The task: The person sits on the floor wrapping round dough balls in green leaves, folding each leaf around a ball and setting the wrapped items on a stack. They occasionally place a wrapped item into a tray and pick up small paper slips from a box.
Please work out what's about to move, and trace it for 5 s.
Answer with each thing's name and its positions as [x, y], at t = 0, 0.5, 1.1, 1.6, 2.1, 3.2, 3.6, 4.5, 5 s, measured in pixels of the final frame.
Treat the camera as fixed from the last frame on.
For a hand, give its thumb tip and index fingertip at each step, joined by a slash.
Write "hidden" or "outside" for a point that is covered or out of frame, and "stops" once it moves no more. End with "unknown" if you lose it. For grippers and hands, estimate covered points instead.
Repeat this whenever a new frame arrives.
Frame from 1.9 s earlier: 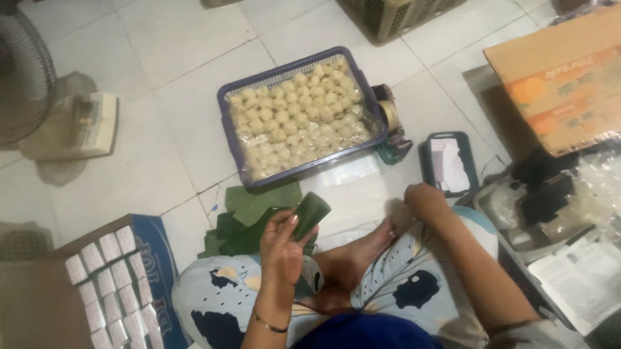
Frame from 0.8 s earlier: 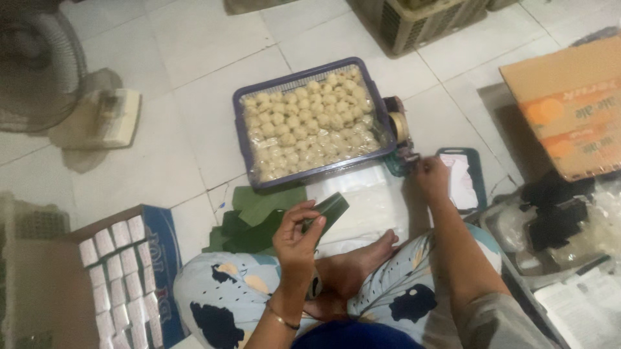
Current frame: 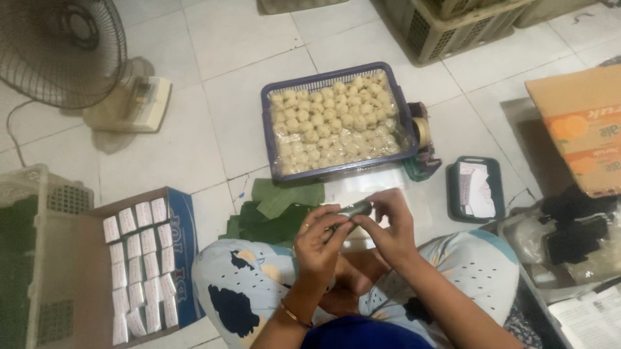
green leaf packet with label: [353, 211] [333, 224] [161, 238] [174, 226] [163, 229] [163, 235] stops
translucent wrapping sheet: hidden hidden hidden hidden [348, 218] [360, 218] [345, 219] [291, 130] [291, 133]
left hand: [347, 228]/[348, 220] [330, 243]/[327, 226] [177, 235]/[165, 239] [174, 222]/[175, 210] [176, 210]/[167, 200] [355, 222]/[347, 221] [352, 221]/[353, 227] [316, 141]/[318, 132] [313, 148]/[314, 147]
right hand: [356, 218]/[367, 199] [346, 233]/[333, 209] [298, 218]/[295, 189] [332, 221]/[332, 201] [367, 210]/[369, 194] [378, 202]/[378, 196] [360, 221]/[357, 215] [359, 225]/[357, 220] [359, 227]/[357, 221]

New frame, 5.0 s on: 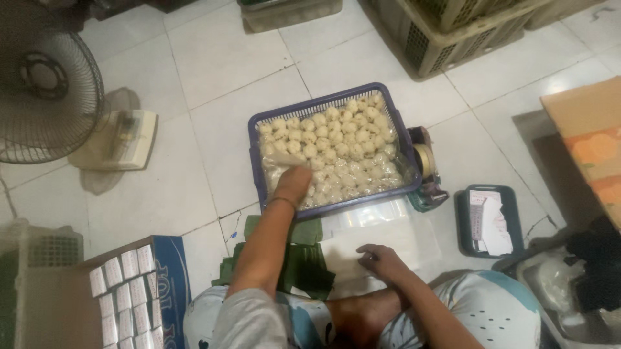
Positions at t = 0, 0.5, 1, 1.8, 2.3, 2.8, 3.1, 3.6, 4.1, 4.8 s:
translucent wrapping sheet: [283, 165] [327, 237] [319, 284] [301, 273] [326, 258] [351, 253] [353, 247] [322, 267] [321, 282] hidden
pale dough ball: hidden hidden [322, 277] [304, 275] [328, 270] [358, 251] [362, 248] [321, 264] [316, 278] hidden
green leaf wrapper: [304, 232] [304, 232] [304, 232] [304, 232] [304, 232] [304, 232] [280, 232] [300, 280] [328, 277] [319, 265]
left hand: [307, 178]/[309, 177] [329, 241]/[326, 230] [304, 269]/[306, 238] [320, 275]/[306, 254] [328, 264]/[327, 246] [298, 240]/[294, 236] [271, 241]/[253, 235] [274, 267]/[293, 253] [298, 278]/[311, 255] [325, 284]/[304, 250]
right hand: [361, 261]/[359, 253] [341, 265]/[346, 238] [332, 289]/[332, 258] [328, 296]/[328, 268] [336, 281]/[342, 246] [366, 256]/[361, 241] [365, 256]/[363, 240] [335, 269]/[332, 253] [322, 285]/[324, 271] [330, 284]/[333, 258]

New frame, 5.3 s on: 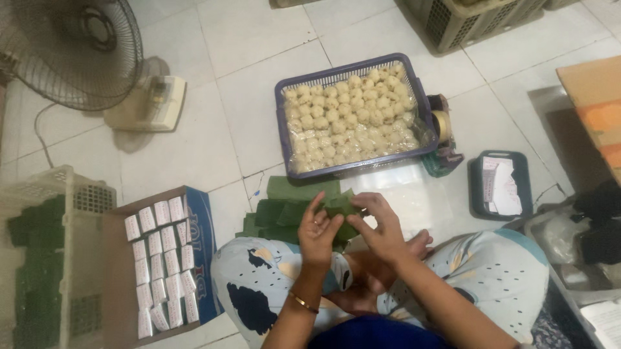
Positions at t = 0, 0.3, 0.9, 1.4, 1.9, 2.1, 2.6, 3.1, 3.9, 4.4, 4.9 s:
green leaf wrapper: [341, 207] [345, 223] [386, 205] [384, 204] [359, 190] [359, 188] [338, 213] [344, 212] [347, 224] [342, 227] [330, 235]
clear plastic sleeve: hidden hidden [378, 181] [373, 183] [340, 193] [314, 195] [332, 210] [341, 211] [342, 226] [337, 228] [330, 237]
left hand: [340, 219]/[324, 194] [342, 224]/[331, 210] [359, 177]/[342, 178] [339, 177]/[339, 179] [322, 193]/[323, 188] [289, 203]/[280, 204] [319, 208]/[322, 206] [348, 212]/[339, 196] [345, 220]/[343, 208] [341, 221]/[339, 210] [334, 229]/[330, 211]
right hand: [350, 221]/[352, 203] [350, 229]/[354, 211] [382, 205]/[390, 192] [379, 206]/[384, 193] [352, 194]/[355, 187] [353, 191]/[357, 175] [350, 211]/[350, 199] [356, 210]/[355, 204] [481, 187]/[495, 187] [498, 183]/[502, 182] [494, 183]/[510, 173]

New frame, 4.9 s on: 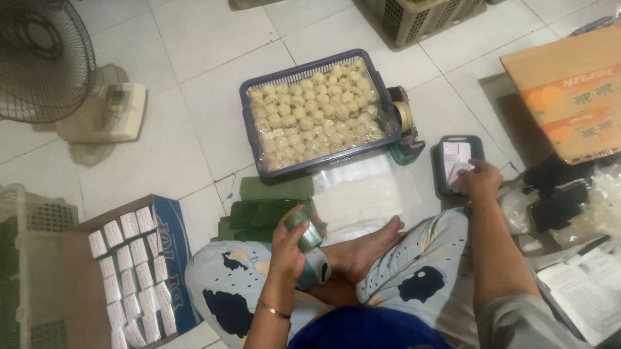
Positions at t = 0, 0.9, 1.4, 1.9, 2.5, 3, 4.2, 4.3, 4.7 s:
green leaf wrapper: [304, 229] [314, 219] [305, 224] [300, 226] [334, 222] [344, 212] [338, 207] [336, 214] [323, 227]
small printed paper slip: [458, 174] [399, 217] [319, 215] [299, 221] hidden hidden hidden hidden hidden
left hand: [308, 223]/[304, 206] [320, 215]/[309, 197] [312, 219]/[300, 198] [303, 212]/[289, 200] [321, 218]/[326, 215] [334, 208]/[335, 204] [336, 220]/[335, 213] [333, 220]/[332, 214] [325, 241]/[318, 221]
right hand: [456, 166]/[468, 156] [399, 203]/[394, 199] [324, 208]/[324, 200] [313, 225]/[311, 204] [364, 192]/[367, 171] [411, 137]/[407, 141] [348, 210]/[352, 192] [348, 220]/[345, 203] [338, 217]/[327, 207]

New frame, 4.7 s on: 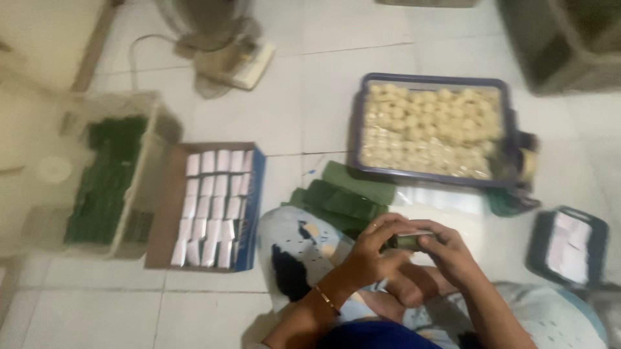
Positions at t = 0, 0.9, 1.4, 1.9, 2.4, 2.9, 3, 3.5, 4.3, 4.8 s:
green leaf wrapper: [408, 240] [234, 186] stops
translucent wrapping sheet: hidden hidden [426, 233] [416, 229] [374, 181] [418, 128] [428, 127] [412, 114] [400, 201] [405, 210]
pale dough ball: hidden hidden hidden hidden hidden hidden hidden hidden [413, 208] [384, 215]
left hand: [405, 254]/[408, 232] [249, 186]/[237, 189] [400, 225]/[403, 224] [414, 244]/[411, 242] [354, 161]/[362, 152] [411, 128]/[411, 130] [418, 137]/[418, 139] [414, 145]/[414, 138] [398, 210]/[403, 198] [360, 193]/[397, 191]
right hand: [419, 237]/[408, 222] [404, 230]/[411, 207] [468, 224]/[470, 224] [455, 218]/[457, 214] [428, 225]/[428, 221] [427, 226]/[428, 223] [427, 225]/[428, 223] [429, 227]/[428, 226] [408, 219]/[423, 195] [386, 251]/[396, 224]

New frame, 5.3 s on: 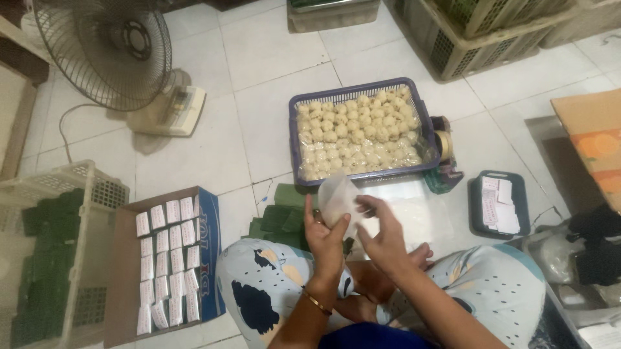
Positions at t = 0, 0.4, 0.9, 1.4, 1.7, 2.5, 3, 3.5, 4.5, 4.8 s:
translucent wrapping sheet: [337, 199] [346, 202] [350, 210] [381, 212] [379, 215] [341, 221] [345, 232] hidden hidden hidden
pale dough ball: [334, 216] [344, 218] [368, 217] [388, 217] [386, 220] [345, 219] [343, 232] hidden hidden hidden
green leaf wrapper: [291, 196] [291, 196] [291, 196] [312, 194] [311, 195] [326, 220] [345, 228] [362, 216] [352, 198] [353, 223]
left hand: [346, 219]/[317, 197] [354, 220]/[355, 203] [352, 217]/[363, 216] [298, 193]/[275, 182] [301, 197]/[274, 186] [297, 209]/[322, 206] [316, 213]/[345, 200] [340, 216]/[346, 204] [350, 209]/[341, 190] [351, 226]/[344, 218]
right hand: [355, 226]/[361, 196] [351, 228]/[354, 209] [362, 230]/[363, 212] [389, 225]/[386, 211] [391, 229]/[386, 217] [352, 222]/[346, 210] [352, 233]/[353, 224] [356, 225]/[353, 213] [356, 219]/[361, 199] [356, 234]/[362, 210]

